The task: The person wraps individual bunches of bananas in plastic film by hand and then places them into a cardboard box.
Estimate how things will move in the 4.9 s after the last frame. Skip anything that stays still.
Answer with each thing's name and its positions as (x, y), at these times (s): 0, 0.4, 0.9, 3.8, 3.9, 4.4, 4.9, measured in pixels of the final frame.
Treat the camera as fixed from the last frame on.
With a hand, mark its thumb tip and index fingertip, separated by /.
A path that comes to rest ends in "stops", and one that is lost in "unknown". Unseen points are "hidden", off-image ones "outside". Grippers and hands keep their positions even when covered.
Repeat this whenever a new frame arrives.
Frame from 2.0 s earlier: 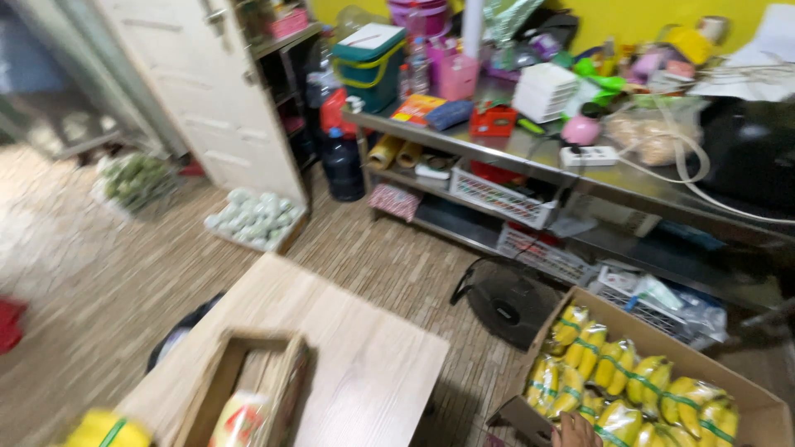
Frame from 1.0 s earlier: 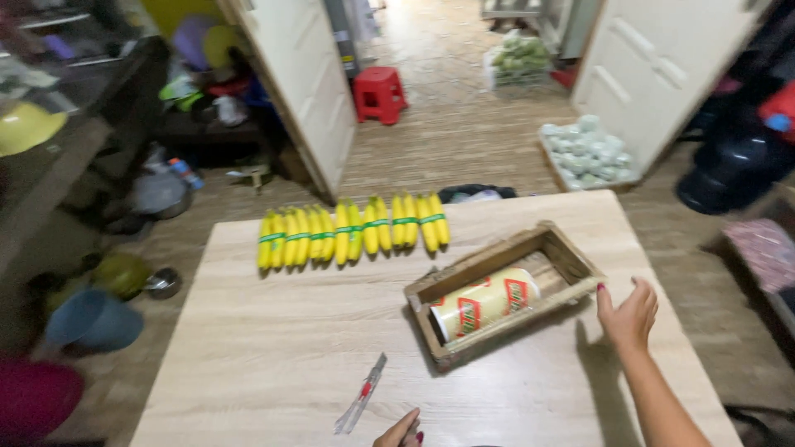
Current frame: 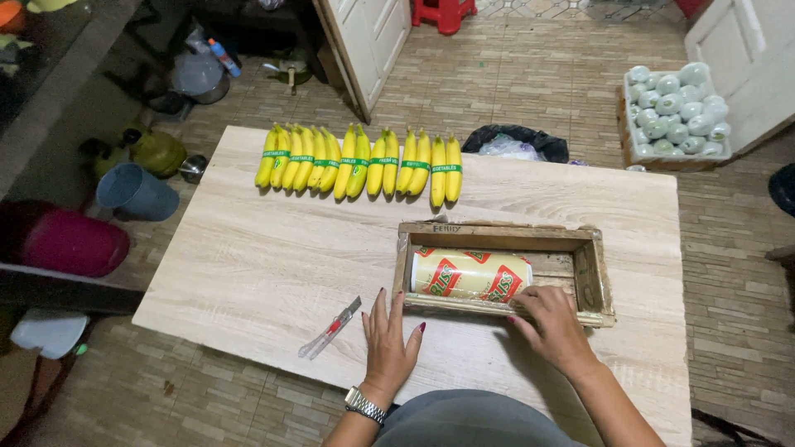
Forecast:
banana bunch with green tape: (446, 170) (446, 170) (446, 170) (529, 222) (526, 252) (488, 312) (477, 327)
left hand: (418, 330)/(401, 293) (438, 323)/(440, 303) (483, 288)/(470, 268) (438, 357)/(455, 378) (441, 364)/(464, 380) (485, 337)/(515, 348) (471, 289)/(487, 303)
right hand: (514, 321)/(515, 297) (504, 307)/(506, 304) (514, 263)/(512, 264) (542, 252)/(542, 211) (535, 286)/(536, 242) (489, 346)/(493, 303) (491, 350)/(483, 312)

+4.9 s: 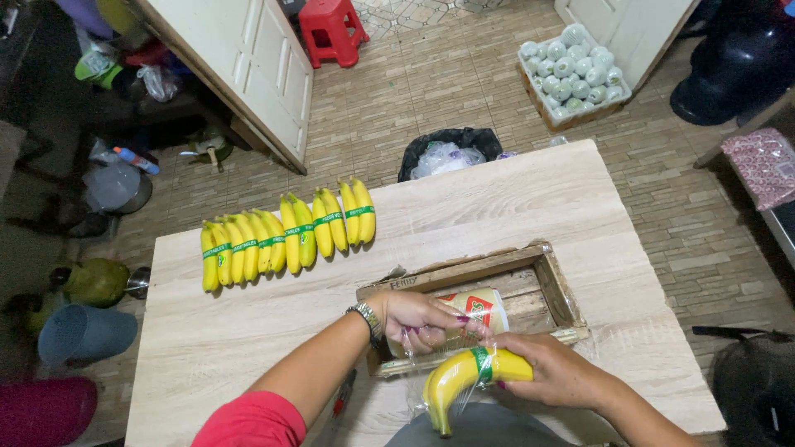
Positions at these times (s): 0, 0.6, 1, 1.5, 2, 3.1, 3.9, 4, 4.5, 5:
banana bunch with green tape: (478, 371) (477, 358) (484, 351) (495, 353) (498, 363) (466, 365) (472, 350) (470, 348) (457, 337) (450, 337)
left hand: (458, 328)/(479, 334) (439, 338)/(450, 339) (425, 380)/(421, 342) (383, 372)/(388, 369) (388, 372)/(392, 374) (462, 393)/(450, 334) (453, 377)/(438, 323) (449, 350)/(435, 316) (416, 309)/(420, 298) (396, 292)/(409, 305)
right hand: (501, 383)/(479, 346) (498, 372)/(483, 331) (501, 368)/(488, 334) (511, 369)/(497, 332) (516, 377)/(501, 338) (484, 375)/(473, 349) (486, 343)/(474, 333) (482, 341)/(466, 332) (486, 360)/(468, 313) (475, 350)/(463, 322)

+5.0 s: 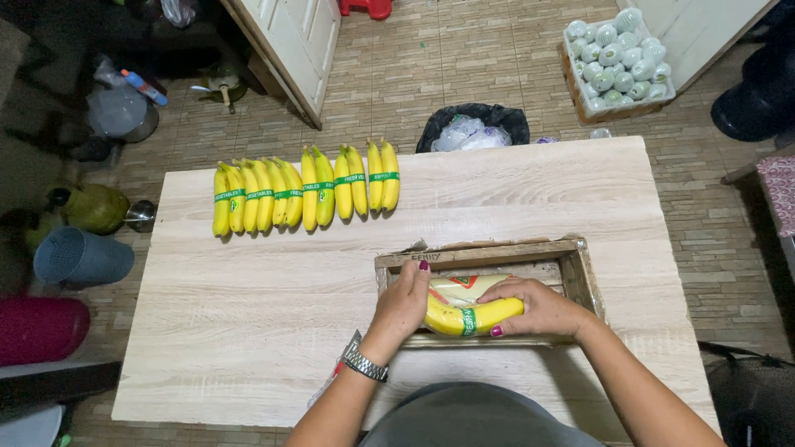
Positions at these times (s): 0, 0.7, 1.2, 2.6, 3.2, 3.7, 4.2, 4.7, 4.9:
banana bunch with green tape: (468, 317) (472, 291) (471, 290) (454, 288) (450, 302) (443, 356) (440, 363) (449, 344) (450, 348)
left hand: (423, 264)/(430, 278) (437, 291)/(407, 248) (439, 283)/(428, 245) (442, 315)/(459, 267) (448, 329)/(455, 280) (439, 392)/(453, 322) (438, 393)/(445, 352) (456, 383)/(458, 319) (447, 379)/(459, 317)
right hand: (491, 333)/(480, 304) (503, 292)/(487, 281) (501, 286)/(486, 280) (508, 292)/(503, 292) (482, 345)/(522, 301) (493, 340)/(522, 298) (461, 386)/(461, 335) (460, 357)/(460, 332) (466, 383)/(463, 319)

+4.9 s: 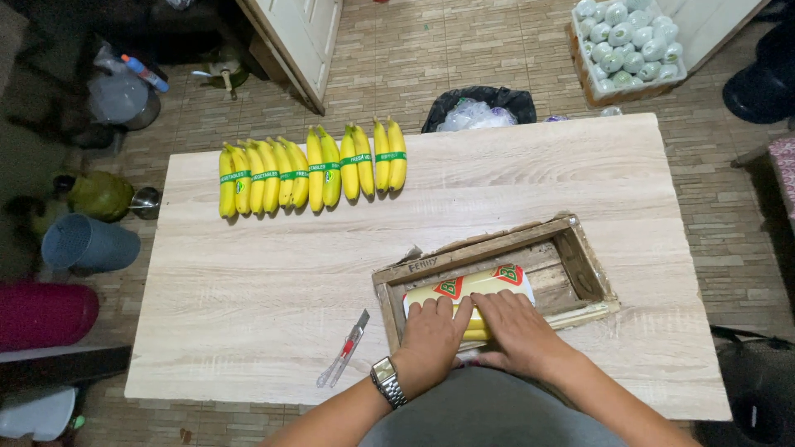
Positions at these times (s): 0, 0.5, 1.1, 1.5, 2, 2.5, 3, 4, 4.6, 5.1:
banana bunch with green tape: (460, 327) (453, 325) (452, 330) (442, 363) (442, 357) (447, 345) (443, 334) (444, 367) (449, 383) (453, 376)
red and clear utility knife: (344, 350) (344, 350) (344, 350) (344, 350) (344, 350) (344, 350) (344, 350) (344, 350) (344, 350) (359, 372)
left hand: (456, 357)/(468, 296) (497, 336)/(469, 305) (460, 339)/(466, 310) (452, 377)/(452, 344) (467, 363)/(460, 338) (462, 363)/(463, 323) (449, 361)/(461, 317) (451, 396)/(459, 357) (470, 378)/(470, 356) (359, 362)/(353, 344)
right hand: (476, 361)/(473, 298) (488, 326)/(479, 296) (516, 341)/(528, 287) (508, 334)/(533, 283) (498, 379)/(482, 317) (475, 368)/(466, 328) (505, 348)/(525, 282) (538, 363)/(541, 342) (482, 368)/(472, 351) (483, 355)/(476, 346)

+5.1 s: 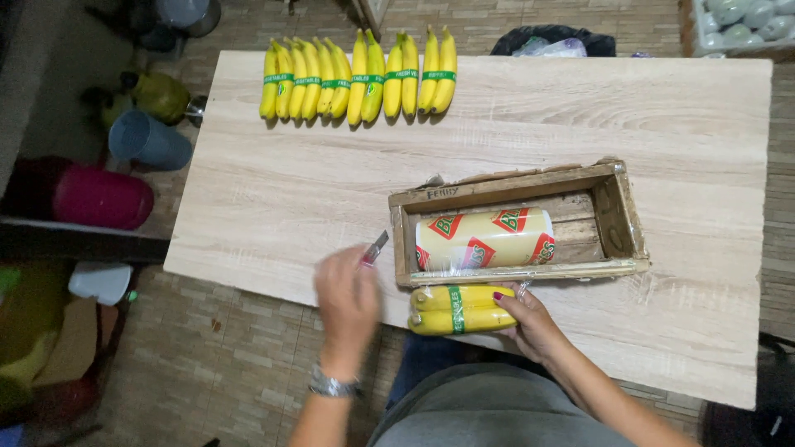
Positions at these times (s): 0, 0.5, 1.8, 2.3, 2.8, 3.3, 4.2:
banana bunch with green tape: (462, 310) (466, 313) (465, 315) (463, 320) (463, 320) (465, 326) (464, 331)
red and clear utility knife: (366, 260) (352, 254) hidden hidden hidden hidden hidden
left hand: (370, 266)/(368, 249) (365, 268)/(361, 266) (423, 289)/(459, 280) (340, 309)/(391, 294) (391, 293)/(427, 282) (456, 289)/(498, 286) (448, 296)/(499, 294)
right hand: (497, 296)/(492, 288) (500, 297)/(497, 286) (499, 300)/(495, 288) (498, 310)/(495, 296) (497, 311)/(492, 297) (498, 311)/(496, 298) (496, 323)/(495, 305)

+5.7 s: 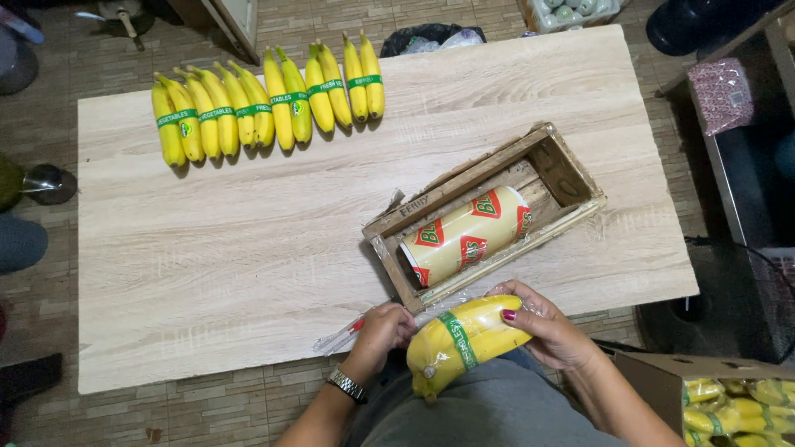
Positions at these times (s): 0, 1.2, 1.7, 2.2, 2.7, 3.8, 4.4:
banana bunch with green tape: (462, 340) (462, 335) (480, 322) (470, 299) (466, 287) (471, 294) (473, 273)
left hand: (403, 319)/(413, 324) (510, 389)/(501, 288) (495, 366)/(523, 310) (493, 340)/(506, 283) (491, 323)/(500, 269) (500, 313)/(512, 266) (491, 276)/(480, 258)
right hand: (506, 317)/(495, 298) (503, 310)/(499, 293) (571, 325)/(532, 299) (546, 287)/(519, 281) (536, 265)/(525, 273) (480, 280)/(470, 271) (539, 266)/(492, 222)

